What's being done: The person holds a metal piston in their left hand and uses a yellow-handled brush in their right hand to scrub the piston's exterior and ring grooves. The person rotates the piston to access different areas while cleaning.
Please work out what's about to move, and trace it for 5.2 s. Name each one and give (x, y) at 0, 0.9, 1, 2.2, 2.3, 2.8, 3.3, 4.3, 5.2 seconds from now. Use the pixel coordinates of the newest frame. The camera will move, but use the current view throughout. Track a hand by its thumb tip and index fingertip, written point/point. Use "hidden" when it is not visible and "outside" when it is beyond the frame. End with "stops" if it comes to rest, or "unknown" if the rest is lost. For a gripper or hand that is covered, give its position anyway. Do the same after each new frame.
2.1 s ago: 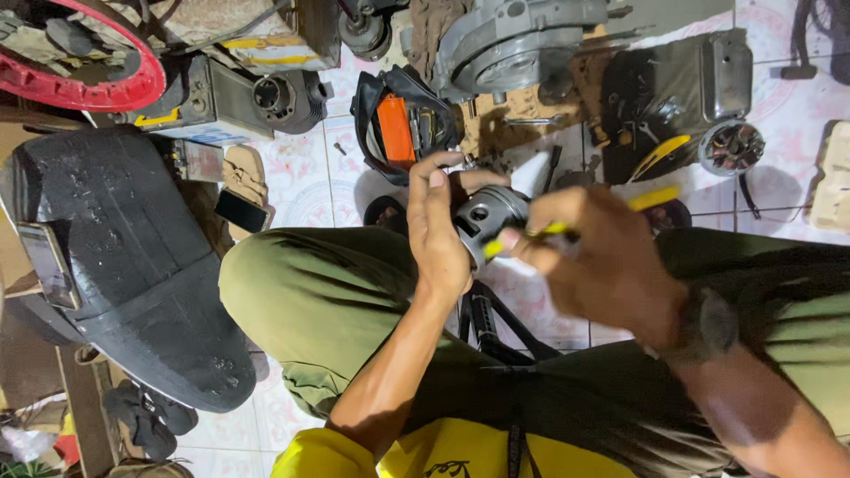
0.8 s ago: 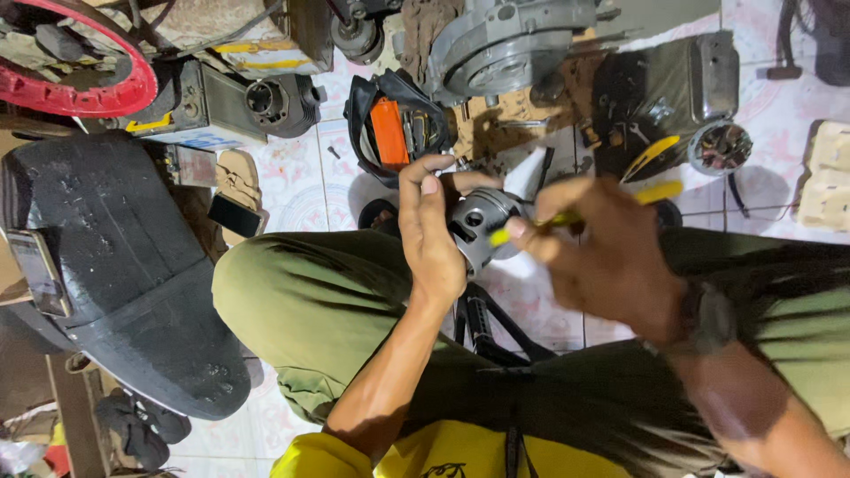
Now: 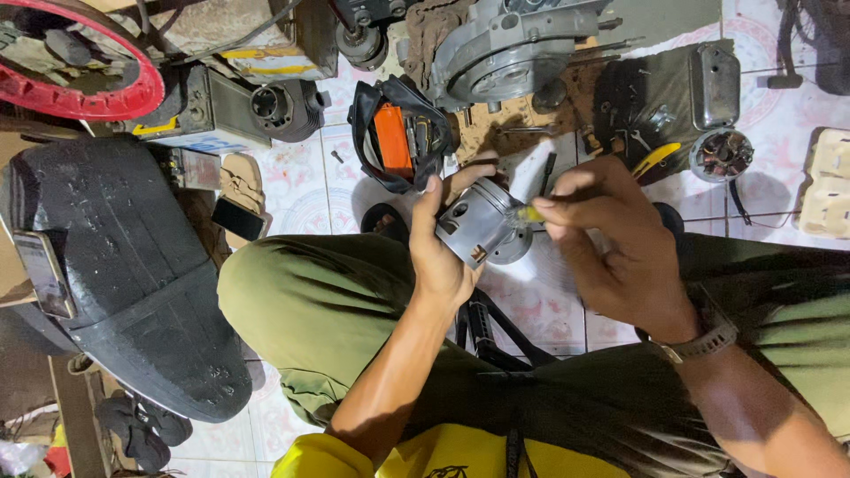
silver metal piston: (475, 222) (471, 211) (461, 211) (448, 219) (453, 218) (456, 203) (474, 208) (472, 212) (468, 212)
yellow-handled brush: (571, 211) (554, 236) (565, 221) (557, 230) (548, 239) (601, 193) (581, 228) stops
left hand: (434, 180)/(486, 172) (432, 201)/(449, 178) (420, 201)/(440, 178) (405, 214)/(422, 191) (409, 211)/(426, 189) (410, 200)/(434, 156) (429, 204)/(448, 174) (423, 210)/(443, 179) (421, 211)/(438, 180)
right hand: (558, 225)/(542, 214) (520, 252)/(520, 257) (528, 246)/(532, 243) (523, 244)/(529, 248) (517, 259)/(514, 258) (574, 224)/(574, 206) (530, 253)/(529, 243) (530, 239)/(533, 259) (536, 243)/(540, 257)

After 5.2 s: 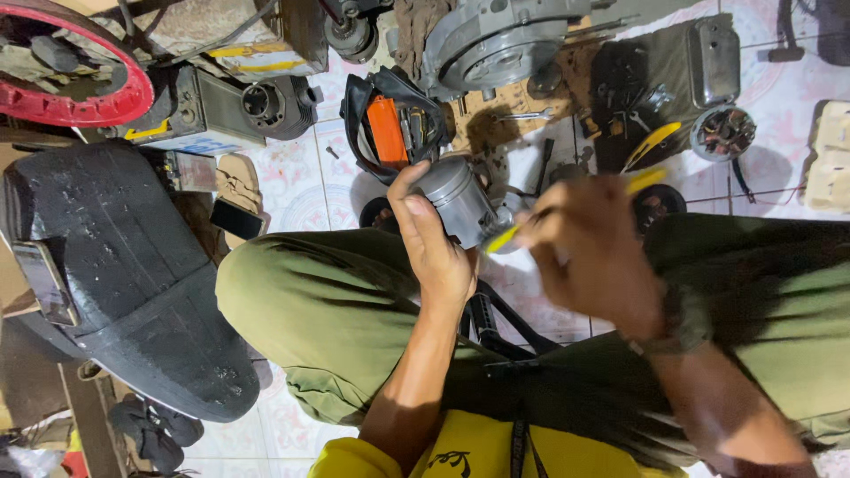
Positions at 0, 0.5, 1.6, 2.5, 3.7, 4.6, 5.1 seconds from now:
silver metal piston: (458, 202) (460, 202) (468, 202) (475, 215) (479, 215) (485, 218) (486, 217)
left hand: (410, 203)/(427, 170) (410, 201)/(428, 168) (430, 192)/(446, 142) (438, 192)/(465, 170) (427, 193)/(461, 170) (439, 196)/(470, 176) (440, 195)/(470, 174)
right hand: (529, 230)/(534, 245) (535, 229)/(531, 238) (555, 224)/(559, 214) (526, 241)/(530, 254) (524, 229)/(542, 233) (521, 229)/(533, 235) (520, 225)/(534, 234)

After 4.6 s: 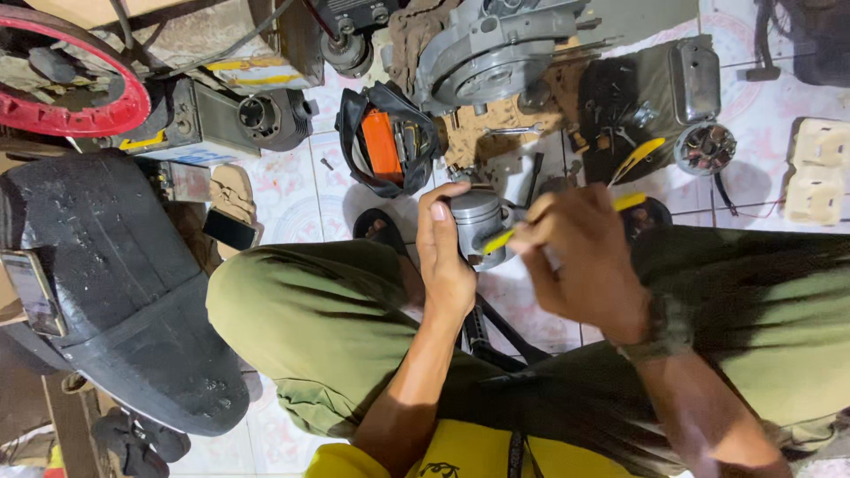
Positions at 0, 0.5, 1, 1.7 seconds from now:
yellow-handled brush: (563, 223) (563, 222) (559, 225) (581, 211)
right hand: (513, 240)/(525, 245) (512, 236)/(526, 244) (510, 242)/(519, 246) (532, 218)/(544, 224)

